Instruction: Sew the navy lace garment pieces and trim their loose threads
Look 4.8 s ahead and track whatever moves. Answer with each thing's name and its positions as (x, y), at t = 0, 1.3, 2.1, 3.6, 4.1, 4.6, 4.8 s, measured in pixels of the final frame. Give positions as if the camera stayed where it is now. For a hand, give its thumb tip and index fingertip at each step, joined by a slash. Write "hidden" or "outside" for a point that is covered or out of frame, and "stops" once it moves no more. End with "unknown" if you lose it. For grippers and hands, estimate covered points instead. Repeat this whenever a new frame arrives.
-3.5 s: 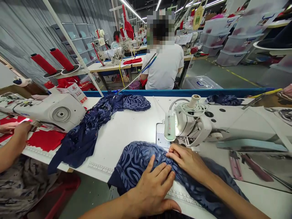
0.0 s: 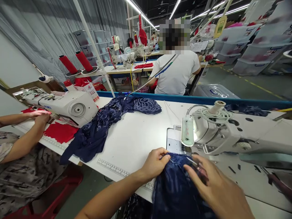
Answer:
navy lace garment piece: (176, 186) (176, 185) (171, 182) (177, 211) (179, 209) outside outside
pink thread snips: (198, 167) (179, 163) (182, 160) (204, 211) (206, 211) (209, 210) (210, 210)
left hand: (173, 155)/(173, 156) (174, 155)/(173, 158) (175, 156)/(173, 157) (176, 177)/(174, 178) (175, 209)/(178, 190) (183, 208)/(194, 203) (183, 206)/(190, 205)
right hand: (191, 165)/(192, 155) (179, 166)/(180, 165) (183, 165)/(183, 165) (195, 197)/(194, 191) unknown

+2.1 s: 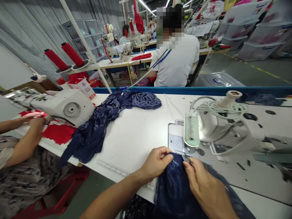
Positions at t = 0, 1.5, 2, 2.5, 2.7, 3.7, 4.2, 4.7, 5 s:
navy lace garment piece: (178, 187) outside outside outside outside outside (185, 218) (181, 210) (173, 201)
pink thread snips: (189, 161) outside outside outside outside (215, 210) (205, 190) (210, 186) (201, 191)
left hand: (182, 158)/(179, 159) (183, 186)/(182, 185) outside/(186, 199) outside/(206, 217) outside/(202, 218) (194, 214)/(193, 208) (177, 179)/(179, 178) (174, 171)/(178, 174) (171, 163)/(174, 167)
right hand: (191, 169)/(191, 167) (207, 207)/(205, 198) unknown

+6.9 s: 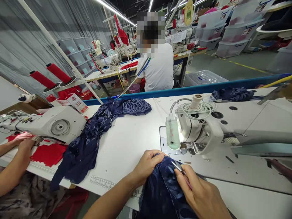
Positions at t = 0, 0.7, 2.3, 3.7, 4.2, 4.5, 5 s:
navy lace garment piece: (164, 190) (164, 192) (164, 198) (164, 198) (171, 211) (169, 214) (173, 212)
pink thread snips: (183, 174) (178, 169) (214, 164) stops
thin metal pick: hidden hidden hidden (178, 170) (201, 183) (183, 174) (205, 176)
left hand: (167, 155)/(170, 159) (171, 158)/(170, 163) (168, 160)/(167, 164) (172, 163)/(168, 170) (176, 180)/(175, 178) (175, 179)/(176, 178) (177, 180)/(174, 179)
right hand: (184, 176)/(180, 172) (179, 172)/(178, 170) unknown

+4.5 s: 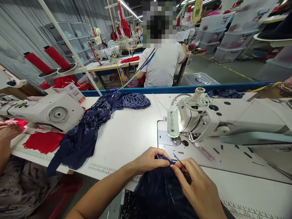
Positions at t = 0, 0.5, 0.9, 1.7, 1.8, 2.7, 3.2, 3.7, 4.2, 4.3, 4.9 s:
navy lace garment piece: (163, 192) (167, 190) (164, 192) (165, 194) (166, 194) (167, 212) (166, 215) (166, 212) (164, 218) (165, 217) (168, 210)
thin metal pick: (178, 160) (197, 161) (182, 159) (176, 161) (175, 160) (177, 173) (179, 182) (181, 176) (178, 175) (181, 176) (181, 190)
left hand: (171, 164)/(172, 164) (173, 165)/(170, 164) (174, 167)/(170, 166) (170, 163)/(168, 164) (169, 162)/(167, 162) (170, 186)/(162, 189) (159, 182)/(156, 189) (153, 180)/(153, 187) (164, 186)/(172, 179) (164, 181)/(170, 183) (173, 173)/(171, 169)
right hand: (175, 166)/(177, 168) (188, 166)/(186, 165) (176, 162)/(179, 169) (180, 168)/(177, 161) (181, 168)/(178, 162) (175, 192)/(174, 192) (169, 186)/(172, 195) (172, 182)/(171, 185) (173, 180)/(173, 186) (174, 183)/(172, 180) (185, 178)/(176, 171)

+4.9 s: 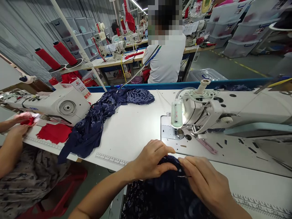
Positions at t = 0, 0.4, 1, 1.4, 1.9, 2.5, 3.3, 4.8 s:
navy lace garment piece: (170, 193) (169, 179) (170, 173) (167, 175) (167, 175) (172, 173) (172, 178) (170, 179)
pink thread snips: (208, 146) (208, 146) (208, 146) (208, 146) (208, 146) (208, 146) (208, 146) (199, 152)
thin metal pick: (182, 177) (176, 157) (184, 146) (175, 156) (175, 156) (192, 145) (183, 146) hidden
left hand: (176, 162)/(174, 158) (164, 148)/(167, 155) (164, 151)/(166, 158) (163, 151)/(165, 157) (163, 150)/(164, 156) (167, 151)/(167, 156) (167, 154)/(170, 156) (168, 143)/(167, 147)
right hand: (187, 168)/(178, 160) (180, 149)/(175, 145) (184, 155)/(179, 155) (176, 161)/(176, 172) (176, 161)/(176, 173) (192, 153)/(187, 155) (180, 152)/(183, 157) (203, 159)/(198, 153)

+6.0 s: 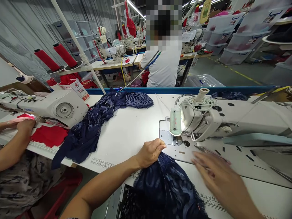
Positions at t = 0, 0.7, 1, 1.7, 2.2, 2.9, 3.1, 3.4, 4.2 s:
navy lace garment piece: (167, 189) (170, 198) (171, 213) (171, 218) outside outside outside outside outside
thin metal pick: hidden hidden hidden (192, 180) (182, 182) (183, 190) (183, 192) (184, 196) (185, 189)
left hand: (165, 146)/(164, 149) (167, 181)/(164, 184) (174, 191)/(164, 193) (160, 191)/(162, 182) (173, 206)/(174, 212) (162, 180)/(164, 182) (167, 183)/(167, 185) (170, 188)/(170, 188) (169, 190)/(172, 191)
right hand: (188, 164)/(186, 154) (180, 188)/(179, 182) unknown

